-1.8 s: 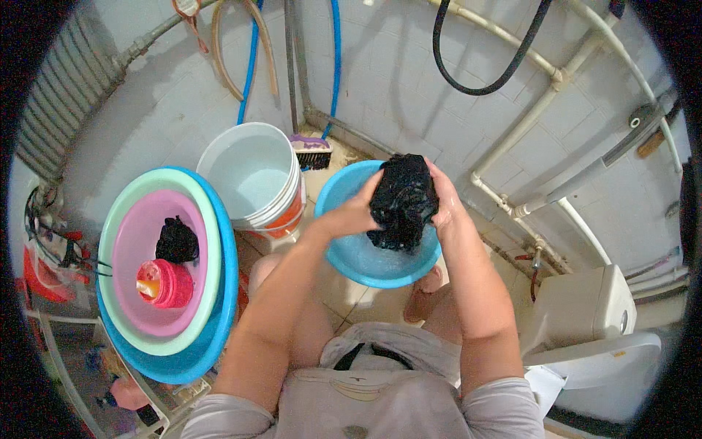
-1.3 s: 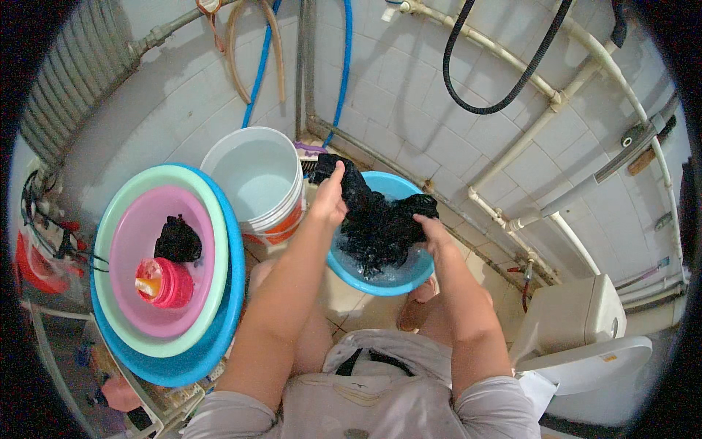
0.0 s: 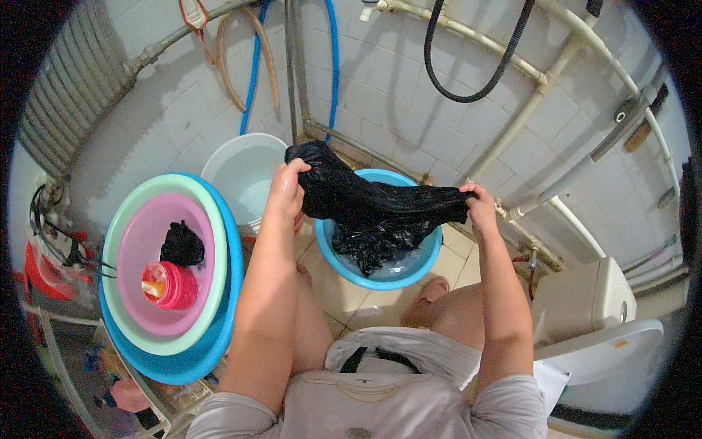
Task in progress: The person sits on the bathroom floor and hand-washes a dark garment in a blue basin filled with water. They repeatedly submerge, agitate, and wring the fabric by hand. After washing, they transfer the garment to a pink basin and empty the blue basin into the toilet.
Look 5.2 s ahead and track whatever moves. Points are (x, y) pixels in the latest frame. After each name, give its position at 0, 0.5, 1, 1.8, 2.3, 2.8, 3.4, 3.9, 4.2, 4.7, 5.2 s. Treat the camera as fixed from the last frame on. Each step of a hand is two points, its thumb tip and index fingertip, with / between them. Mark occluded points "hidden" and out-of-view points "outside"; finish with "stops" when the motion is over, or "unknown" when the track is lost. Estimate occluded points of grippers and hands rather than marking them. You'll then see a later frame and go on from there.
large wet black garment: (375, 209) (382, 230) (391, 229) (391, 234) (385, 228) (384, 204) (387, 181) (409, 187) (381, 225) (378, 254) (380, 232)
left hand: (305, 165)/(311, 152) (340, 241)/(338, 229) (363, 273)/(370, 256) (354, 247)/(357, 240) (372, 207)/(373, 187) (380, 157)/(374, 127) (288, 99)/(302, 89) (330, 146)/(337, 142) (365, 212)/(356, 187) (368, 222)/(368, 210) (374, 195)/(366, 196)
right hand: (469, 199)/(464, 186) (442, 249)/(434, 243) (377, 230)/(377, 239) (431, 242)/(428, 238) (412, 230)/(405, 231) (412, 216)/(433, 164) (433, 204)/(432, 184) (464, 146)/(466, 121) (410, 218)/(406, 184) (380, 227)/(384, 215) (403, 225)/(397, 199)

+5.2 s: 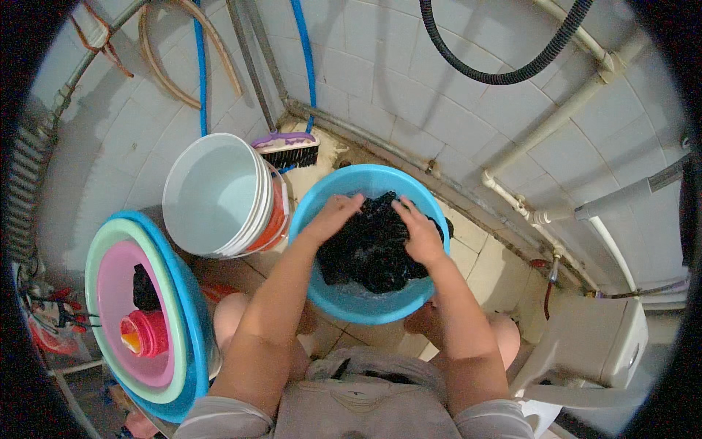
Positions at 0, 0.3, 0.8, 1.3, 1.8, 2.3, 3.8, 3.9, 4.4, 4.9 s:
large wet black garment: (375, 246) (376, 255) (383, 249) (373, 252) (380, 248) (373, 247) (344, 228) (347, 231) (377, 243) (373, 249)
left hand: (365, 203)/(357, 198) (375, 232)/(378, 213) (375, 196)/(377, 197) (368, 242)/(373, 224) (375, 198)/(374, 201) (364, 244)/(371, 229) (287, 212)/(315, 189) (262, 185)/(291, 168) (334, 212)/(318, 186) (369, 241)/(369, 219)
right hand: (404, 235)/(396, 204) (388, 248)/(390, 225) (399, 219)/(405, 210) (388, 244)/(383, 232) (402, 216)/(406, 213) (385, 247)/(381, 238) (389, 224)/(398, 209) (429, 210)/(424, 200) (433, 212)/(447, 182) (384, 253)/(384, 221)

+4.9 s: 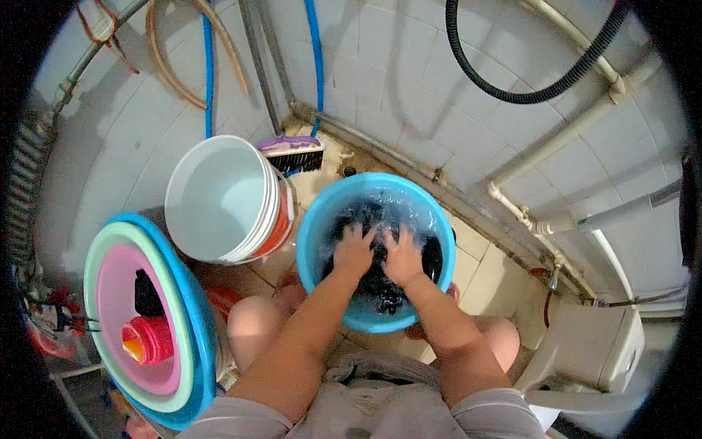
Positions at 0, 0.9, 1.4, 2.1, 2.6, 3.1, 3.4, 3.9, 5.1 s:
large wet black garment: (377, 255) (380, 256) (379, 269) (376, 255) (366, 256) (385, 249) (410, 261) (371, 229) (372, 254)
left hand: (374, 247)/(374, 225) (373, 244)/(366, 218) (374, 228)/(372, 214) (359, 253)/(376, 230) (358, 237)/(360, 230) (335, 245)/(345, 229) (400, 285)/(387, 207) (338, 243)/(361, 221) (369, 243)/(374, 218)
right hand: (388, 258)/(389, 226) (391, 273)/(394, 232) (391, 241)/(391, 222) (377, 275)/(385, 244) (391, 267)/(399, 227) (474, 207)/(459, 203) (421, 207)/(410, 196) (394, 260)/(406, 219) (393, 247)/(396, 227)

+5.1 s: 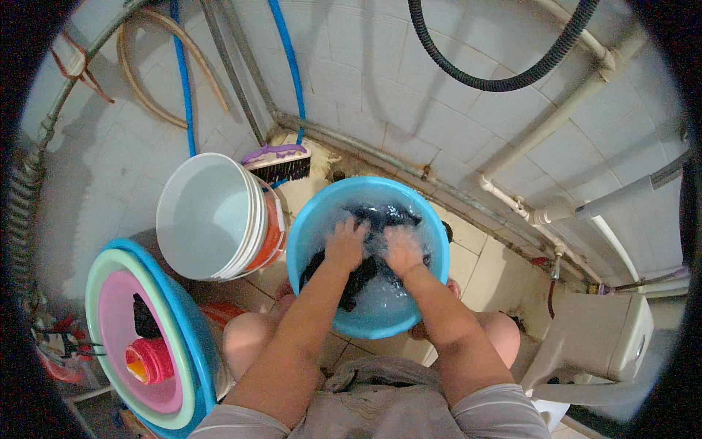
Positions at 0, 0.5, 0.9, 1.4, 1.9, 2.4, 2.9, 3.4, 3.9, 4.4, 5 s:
large wet black garment: (365, 258) (379, 249) (369, 253) (375, 254) (371, 249) (365, 242) (364, 267) (353, 261) (373, 253) (369, 256) (370, 267)
left hand: (362, 248)/(364, 222) (367, 209)/(360, 206) (368, 260)/(365, 228) (369, 229)/(358, 222) (374, 277)/(366, 244) (352, 256)/(351, 236) (354, 270)/(343, 249) (323, 260)/(341, 229) (351, 251)/(331, 214) (355, 234)/(343, 224) (364, 235)/(372, 232)
right hand: (387, 250)/(388, 229) (431, 208)/(415, 209) (382, 260)/(386, 247) (384, 228)/(393, 223) (388, 283)/(384, 244) (388, 258)/(384, 239) (382, 251)/(385, 225) (380, 282)/(382, 235) (408, 244)/(413, 213) (385, 252)/(383, 226) (377, 228)/(384, 224)

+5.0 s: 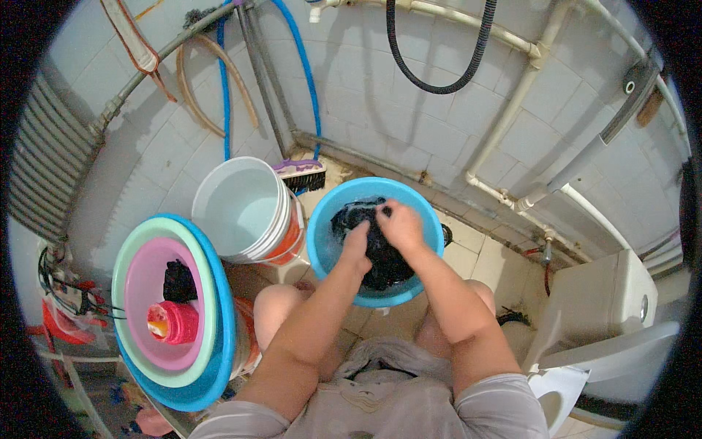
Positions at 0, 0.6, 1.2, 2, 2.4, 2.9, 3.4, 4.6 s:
left hand: (371, 219)/(378, 219) (356, 255)/(356, 242) (360, 218)/(375, 221) (354, 253)/(346, 235) (357, 220)/(369, 217) (381, 258)/(370, 213) (354, 238)/(358, 227) (351, 215)/(370, 217)
right hand: (380, 211)/(387, 209) (402, 249)/(398, 230) (351, 254)/(353, 234) (389, 245)/(392, 234) (342, 274)/(343, 254) (377, 235)/(381, 222) (384, 265)/(376, 233) (347, 270)/(353, 254)

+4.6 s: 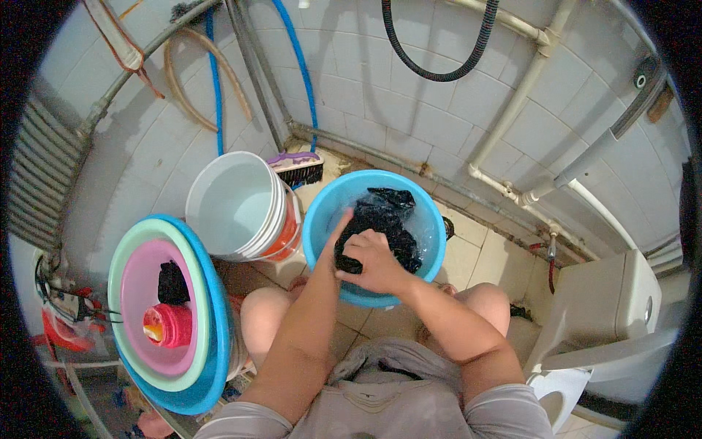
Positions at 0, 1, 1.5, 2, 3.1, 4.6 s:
large wet black garment: (380, 230) (372, 241) (370, 231) (372, 235) (376, 242) (393, 240)
left hand: (347, 211)/(367, 212) (353, 242)/(347, 232) (353, 210)/(373, 211) (353, 225)/(339, 206) (366, 225)/(379, 227) (391, 262)/(380, 200)
right hand: (343, 270)/(349, 253) (394, 237)/(392, 225) (339, 270)/(338, 249) (393, 223)/(399, 203) (380, 203)/(388, 199) (404, 242)/(391, 232)

